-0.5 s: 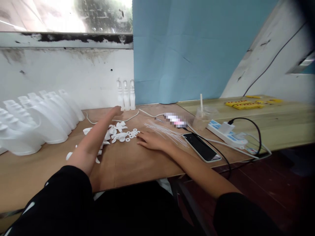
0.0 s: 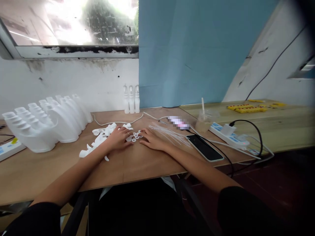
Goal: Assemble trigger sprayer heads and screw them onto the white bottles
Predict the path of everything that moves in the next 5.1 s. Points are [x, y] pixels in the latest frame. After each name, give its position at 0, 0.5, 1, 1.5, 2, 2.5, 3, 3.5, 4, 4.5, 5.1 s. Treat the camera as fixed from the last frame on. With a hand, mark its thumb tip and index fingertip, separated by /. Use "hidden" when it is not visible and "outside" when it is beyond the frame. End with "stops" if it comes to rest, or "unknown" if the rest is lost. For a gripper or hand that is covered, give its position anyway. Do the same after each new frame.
white trigger sprayer head: hidden [130, 139] [139, 147] stops
left hand: [133, 142]/[134, 136] [131, 141]/[136, 135] [142, 151]/[145, 144] [141, 150]/[143, 140] [140, 148]/[138, 136] [140, 148]/[137, 144] [140, 147]/[137, 145] [140, 148]/[137, 145] [140, 148]/[140, 143] stops
right hand: [140, 142]/[137, 136] [139, 143]/[135, 138] [140, 141]/[135, 136] [141, 138]/[136, 132] [141, 140]/[137, 141] [141, 146]/[140, 144] [140, 146]/[140, 145] [141, 145]/[138, 146] [149, 129]/[146, 129] [158, 131]/[157, 132] [169, 115]/[163, 112]

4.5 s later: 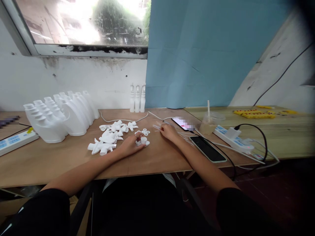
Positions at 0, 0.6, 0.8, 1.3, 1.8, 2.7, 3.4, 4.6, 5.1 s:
white trigger sprayer head: [144, 142] [144, 141] [144, 141] [144, 142] [144, 141] [143, 142] [142, 141] [155, 120] [154, 122]
white plastic bottle: [46, 127] [46, 127] [46, 127] [46, 127] [46, 127] [46, 127] [46, 127] hidden [39, 126]
thin translucent dip tube: hidden [176, 120] [183, 112] [160, 118] [159, 115] [156, 115] [148, 112] [139, 112] [131, 112]
left hand: [145, 145]/[144, 138] [146, 145]/[144, 140] [146, 145]/[145, 139] [146, 145]/[145, 142] [146, 146]/[146, 141] [146, 146]/[145, 143] [145, 145]/[141, 145] unknown
right hand: [162, 130]/[161, 131] [174, 115]/[168, 112] [186, 110]/[184, 101] [152, 125]/[151, 127] [145, 132]/[146, 135] [145, 135]/[147, 139] [139, 136]/[145, 139] [156, 121]/[158, 121] [155, 122]/[158, 122]

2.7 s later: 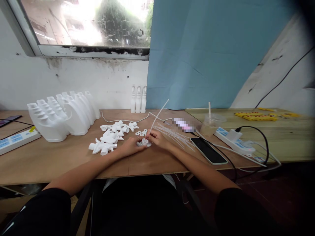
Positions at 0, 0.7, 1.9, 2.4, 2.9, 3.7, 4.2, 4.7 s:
white trigger sprayer head: [144, 143] [142, 141] [156, 121] [155, 122] [160, 120] [177, 113] [179, 112] [181, 113]
white plastic bottle: [49, 127] [49, 127] hidden [42, 125] [66, 128] [110, 133] [116, 133] [112, 135]
thin translucent dip tube: [157, 115] [149, 112] [140, 113] [133, 113] [133, 116] [153, 118] [154, 117] [156, 119]
right hand: [146, 135]/[148, 139] [140, 137]/[146, 140] [157, 122]/[159, 122] [156, 123]/[159, 123] [162, 119]/[163, 120] [180, 111]/[179, 114] [182, 110]/[181, 113] [185, 111]/[184, 114]

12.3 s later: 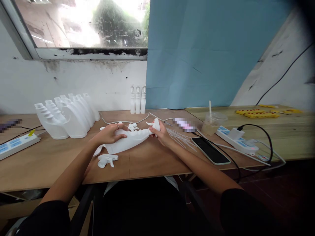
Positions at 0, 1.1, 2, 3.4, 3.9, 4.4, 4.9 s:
white trigger sprayer head: [156, 125] [159, 124] [163, 119] [124, 88] [127, 88] stops
white plastic bottle: [125, 140] [129, 140] [132, 142] [125, 100] [127, 101] [128, 103] [128, 103]
left hand: [126, 136]/[128, 131] [129, 138]/[130, 132] [130, 137]/[134, 131] [129, 105]/[127, 104] [129, 106]/[129, 104] [129, 125]/[128, 123] [122, 138]/[125, 136]
right hand: [150, 128]/[153, 124] [152, 124]/[155, 125] [153, 137]/[151, 123] [150, 137]/[146, 132] [151, 137]/[146, 132] [151, 137]/[144, 132] [150, 136]/[143, 133]

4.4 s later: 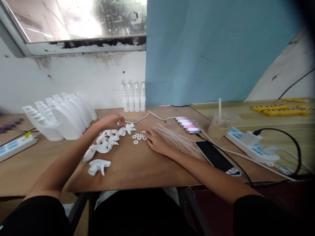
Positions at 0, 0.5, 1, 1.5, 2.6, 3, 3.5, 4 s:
white trigger sprayer head: hidden [116, 137] [132, 150] [135, 154] [133, 152] [134, 152] [136, 150] [136, 150]
small white ring gasket: hidden hidden [144, 137] [134, 140] hidden hidden hidden hidden
left hand: [124, 127]/[123, 125] [115, 142]/[119, 139] [131, 147]/[131, 140] [133, 157]/[133, 143] [132, 154]/[129, 150] [132, 154]/[130, 149] [132, 154]/[133, 147] [132, 154]/[132, 145]
right hand: [147, 140]/[140, 134] [147, 139]/[139, 136] [145, 139]/[143, 137] [135, 141]/[135, 140] [132, 155]/[131, 151] [133, 155]/[132, 150] [149, 130]/[147, 129] [168, 126]/[165, 127]

